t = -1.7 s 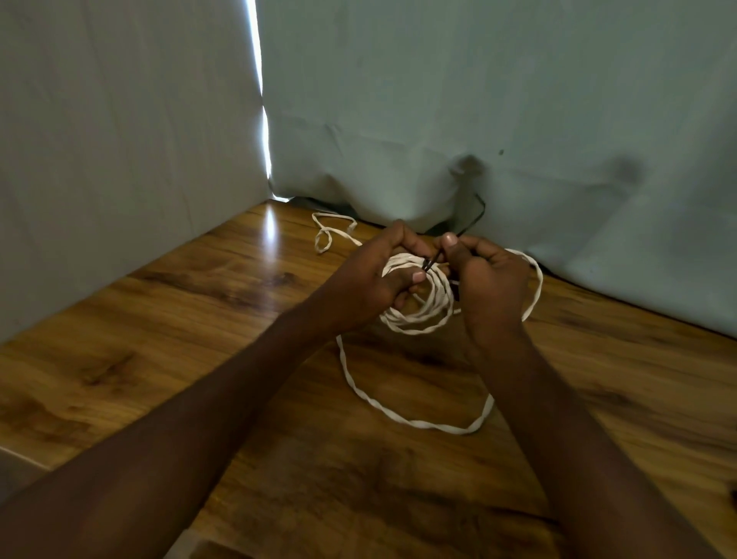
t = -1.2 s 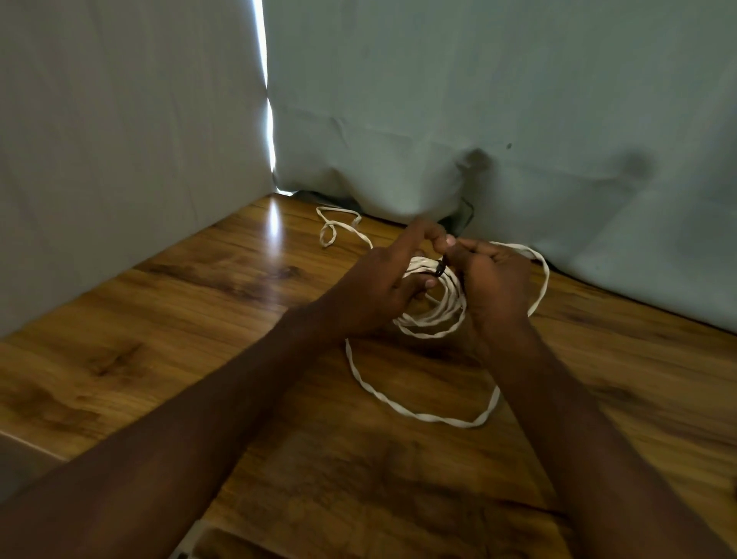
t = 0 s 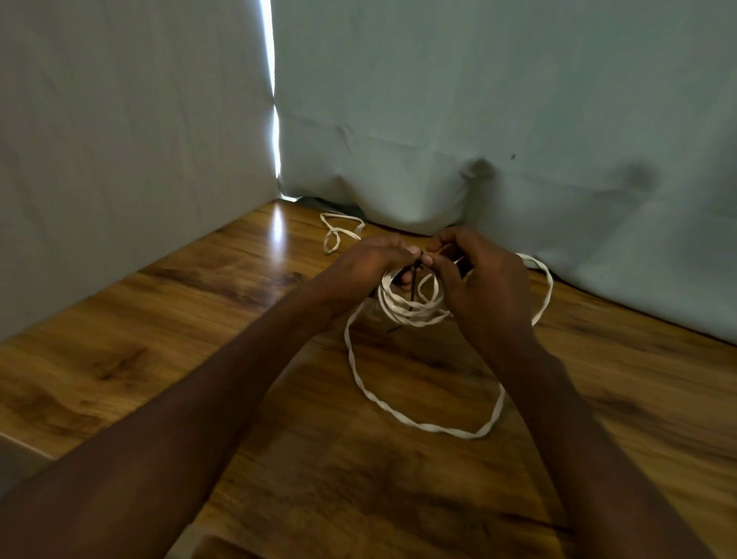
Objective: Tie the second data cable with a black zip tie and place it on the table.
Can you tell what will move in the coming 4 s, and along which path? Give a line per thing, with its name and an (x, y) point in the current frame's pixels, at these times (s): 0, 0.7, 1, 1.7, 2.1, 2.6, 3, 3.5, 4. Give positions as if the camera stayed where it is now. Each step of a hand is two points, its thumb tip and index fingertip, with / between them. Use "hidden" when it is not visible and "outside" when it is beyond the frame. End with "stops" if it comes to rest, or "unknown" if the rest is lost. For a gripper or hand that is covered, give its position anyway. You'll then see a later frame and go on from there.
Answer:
coiled white data cable: (415, 294) (405, 291) (400, 288) (397, 298) (421, 305) (424, 303) (421, 294) (420, 304) (405, 283)
black zip tie: (416, 266) (411, 266) (397, 266) (390, 278) (430, 277) (442, 278) (441, 267) (440, 277) (409, 254)
left hand: (413, 252)/(411, 269) (411, 259)/(409, 261) (400, 254)/(409, 260) (394, 276)/(406, 272) (421, 260)/(417, 293) (433, 277)/(451, 256) (430, 276)/(426, 252) (433, 285)/(428, 258) (399, 258)/(408, 254)
right hand: (428, 253)/(432, 247) (417, 277)/(426, 259) (411, 269)/(409, 253) (395, 284)/(399, 269) (437, 256)/(439, 255) (449, 266)/(445, 260) (454, 246)/(455, 251) (443, 260)/(442, 258) (410, 259)/(429, 247)

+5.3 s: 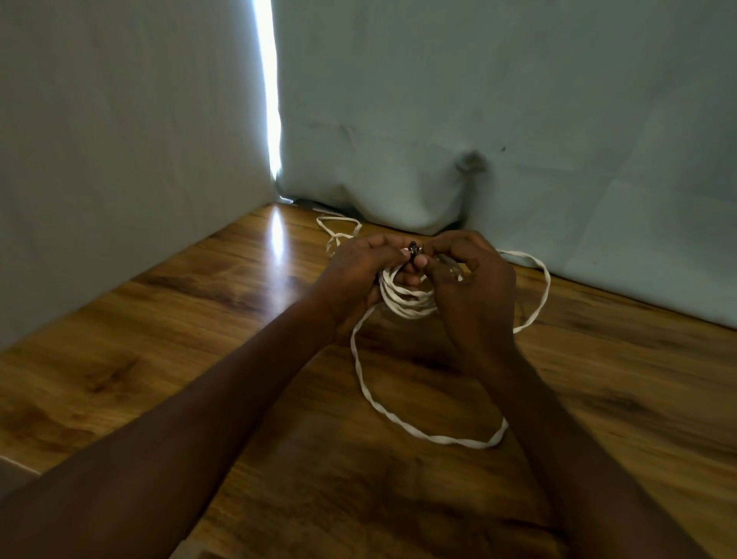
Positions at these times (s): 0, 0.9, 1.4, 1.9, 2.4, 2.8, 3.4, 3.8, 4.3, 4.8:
black zip tie: (413, 250) (415, 261) (412, 265) (424, 261) (419, 260) (418, 257) (424, 256) (415, 257) (426, 257) (421, 254)
left hand: (401, 257)/(415, 251) (403, 263)/(409, 253) (403, 267)/(406, 256) (413, 267)/(415, 249) (411, 266)/(413, 250) (410, 264)/(413, 250) (416, 266)/(417, 249) (408, 264)/(409, 251) (412, 259)/(418, 252) (404, 255)/(413, 247)
right hand: (425, 256)/(422, 252) (426, 273)/(434, 274) (426, 267)/(426, 269) (437, 267)/(440, 271) (439, 267)/(443, 267) (442, 269)/(443, 268) (438, 269)/(444, 267) (432, 269)/(437, 259) (437, 268)/(445, 263) (438, 264)/(444, 263)

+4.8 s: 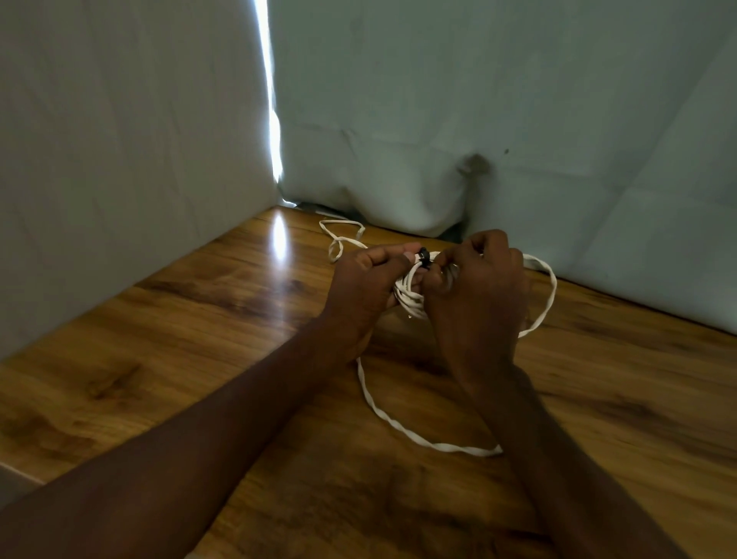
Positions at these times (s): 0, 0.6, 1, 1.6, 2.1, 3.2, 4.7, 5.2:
coiled white data cable: (416, 287) (416, 293) (418, 290) (415, 294) (417, 302) (433, 273) (447, 279) (629, 408)
black zip tie: (424, 257) (422, 262) (423, 258) hidden hidden (421, 243) (442, 242) (636, 355)
left hand: (407, 258)/(416, 251) (410, 268)/(418, 259) (408, 262)/(418, 255) (399, 270)/(419, 262) (403, 270)/(423, 268) (416, 251)/(424, 273) (419, 242)/(438, 264) (586, 376)/(593, 348)
right hand: (442, 267)/(448, 266) (437, 270)/(441, 264) (440, 271)/(444, 262) (426, 276)/(420, 260) (425, 275)/(426, 266) (455, 240)/(424, 246) (473, 231)/(455, 246) (661, 367)/(638, 349)

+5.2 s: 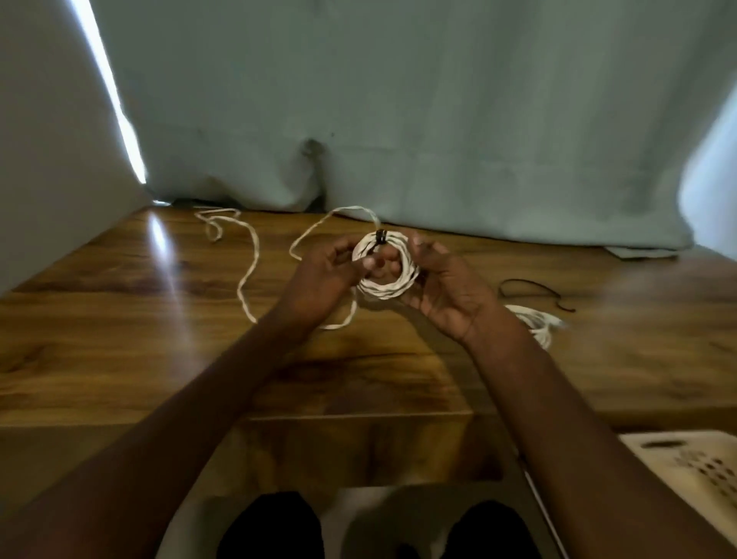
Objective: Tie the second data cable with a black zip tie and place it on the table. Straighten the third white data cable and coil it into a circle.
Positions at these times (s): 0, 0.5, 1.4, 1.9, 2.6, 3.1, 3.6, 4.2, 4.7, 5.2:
coiled white data cable: (385, 265) (620, 314) (596, 350) (617, 357) hidden hidden hidden hidden hidden hidden
black zip tie: (381, 236) (617, 289) (617, 322) (617, 342) hidden hidden hidden hidden hidden hidden
twisted white data cable: (326, 327) (326, 327) (326, 327) (309, 329) (293, 284) (314, 267) (307, 298) (307, 294) (323, 315) (308, 310)
left hand: (373, 260)/(379, 246) (572, 311)/(565, 293) (531, 349)/(516, 323) (289, 301)/(288, 310) (225, 222)/(221, 226) (216, 210)/(218, 218) (235, 224)/(236, 219) (225, 216)/(207, 215) (151, 202)/(177, 197) (237, 224)/(255, 245)
right hand: (407, 245)/(397, 240) (634, 290)/(633, 288) (601, 297)/(595, 291) (361, 281)/(347, 278) (264, 218)/(251, 216) (311, 224)/(314, 194) (268, 206)/(262, 203) (277, 206)/(276, 195) (282, 244)/(278, 238) (248, 220)/(244, 217)

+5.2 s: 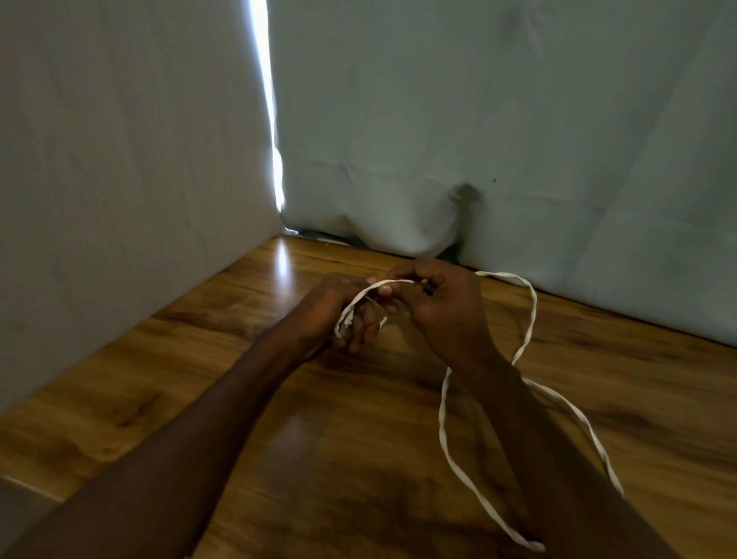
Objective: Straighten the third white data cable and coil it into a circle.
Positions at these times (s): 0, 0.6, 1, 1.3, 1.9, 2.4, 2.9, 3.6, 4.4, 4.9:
twisted white data cable: (443, 415) (447, 415) (449, 420) (435, 411) (406, 407) (433, 402) (499, 341) (402, 311) (400, 290) (391, 294)
left hand: (370, 282)/(389, 312) (381, 288)/(391, 312) (380, 281)/(376, 291) (364, 261)/(347, 282) (380, 267)/(367, 286) (344, 249)/(341, 264) (316, 231)/(332, 244) (384, 275)/(379, 310) (370, 256)/(359, 281) (370, 262)/(365, 285)
right hand: (387, 282)/(383, 278) (410, 275)/(409, 270) (410, 278)/(399, 293) (406, 274)/(387, 292) (401, 265)/(398, 297) (398, 284)/(387, 297) (348, 346)/(357, 343) (391, 279)/(402, 293) (390, 289)/(378, 289) (389, 295)/(374, 303)

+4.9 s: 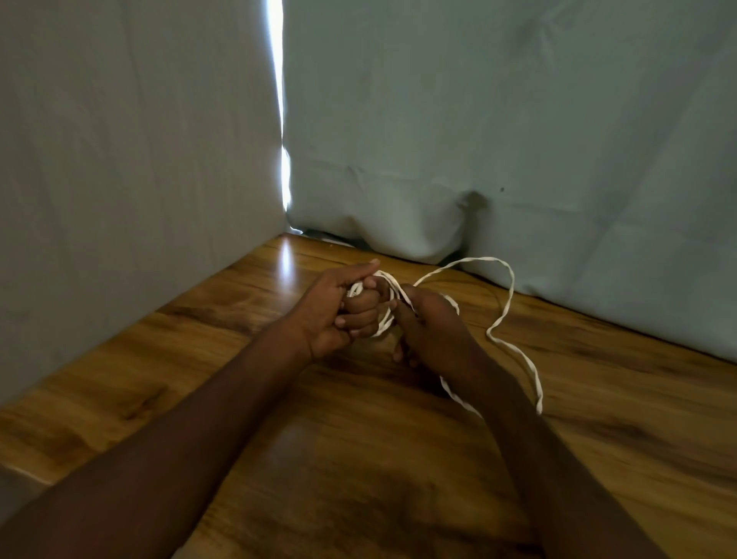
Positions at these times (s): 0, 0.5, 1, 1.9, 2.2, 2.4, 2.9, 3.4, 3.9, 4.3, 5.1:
twisted white data cable: (397, 297) (394, 288) (352, 282) (387, 321) (372, 297) (379, 293) (366, 272) (320, 273) (367, 314) (381, 318) (379, 296)
left hand: (378, 264)/(372, 287) (372, 259)/(365, 276) (267, 240)/(265, 236) (382, 263)/(385, 318) (371, 256)/(360, 286) (370, 245)/(371, 284) (350, 235)/(345, 259) (291, 241)/(283, 256) (373, 281)/(374, 312) (385, 266)/(380, 306) (380, 255)/(370, 278)
right hand: (396, 298)/(380, 305) (397, 287)/(388, 313) (360, 316)/(360, 299) (388, 281)/(401, 283) (393, 276)/(379, 291) (397, 264)/(387, 290) (404, 276)/(397, 295) (347, 333)/(367, 364) (348, 312)/(364, 315) (403, 269)/(407, 289) (404, 265)/(389, 278)

